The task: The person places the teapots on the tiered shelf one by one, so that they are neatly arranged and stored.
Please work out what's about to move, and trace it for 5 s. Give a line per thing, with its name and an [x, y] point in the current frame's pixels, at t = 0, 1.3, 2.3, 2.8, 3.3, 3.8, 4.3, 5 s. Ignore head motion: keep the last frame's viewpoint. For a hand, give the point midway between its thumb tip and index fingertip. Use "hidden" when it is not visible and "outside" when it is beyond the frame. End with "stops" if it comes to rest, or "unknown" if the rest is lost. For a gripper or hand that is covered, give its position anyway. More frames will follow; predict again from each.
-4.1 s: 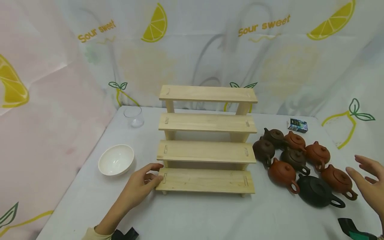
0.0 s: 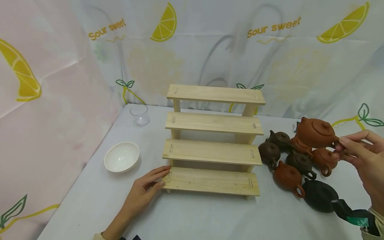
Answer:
red-brown clay teapot: [316, 133] [261, 96] [213, 84] [198, 84] [192, 85] stops
right hand: [340, 139] [283, 97] [228, 82] [212, 81] [203, 82] [200, 80] [204, 79] [237, 91]

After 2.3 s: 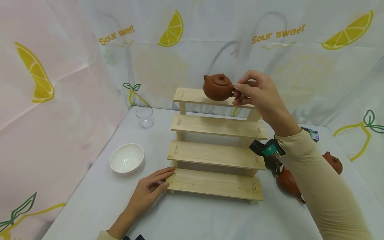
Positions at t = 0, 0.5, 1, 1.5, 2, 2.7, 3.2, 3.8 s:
red-brown clay teapot: [218, 88] [203, 88] [197, 89] stops
right hand: [233, 86] [217, 85] [208, 86] [205, 84] [209, 83] [242, 95] [267, 110] [299, 126]

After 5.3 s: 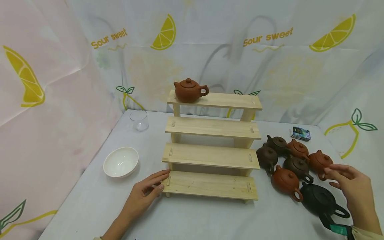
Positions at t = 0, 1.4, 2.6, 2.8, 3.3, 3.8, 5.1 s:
red-brown clay teapot: [320, 163] [322, 165] [325, 166] [327, 166] [327, 157] [326, 143] [294, 106]
right hand: [325, 167] [332, 174] [333, 176] [336, 176] [338, 166] [342, 154] [313, 114]

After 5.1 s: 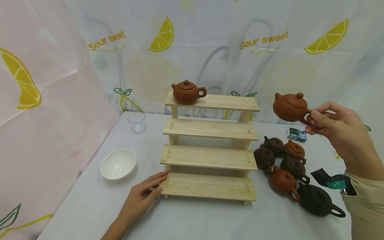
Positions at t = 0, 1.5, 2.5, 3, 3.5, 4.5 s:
red-brown clay teapot: [290, 107] [259, 94] [239, 94] [232, 95] [230, 95] [229, 94]
right hand: [309, 114] [275, 95] [252, 93] [246, 94] [242, 91] [250, 90]

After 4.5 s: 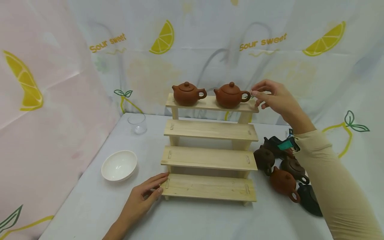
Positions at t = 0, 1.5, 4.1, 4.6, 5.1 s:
black clay teapot: [310, 201] [310, 201] hidden hidden [323, 193]
right hand: [250, 91] [311, 140] unknown

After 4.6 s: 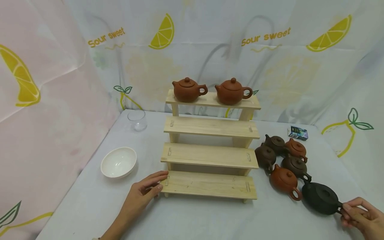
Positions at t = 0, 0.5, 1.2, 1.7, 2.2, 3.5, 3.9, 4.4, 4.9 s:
black clay teapot: hidden [326, 192] [327, 175] [319, 162] [304, 153] [266, 132] [254, 128] [241, 124] [231, 122]

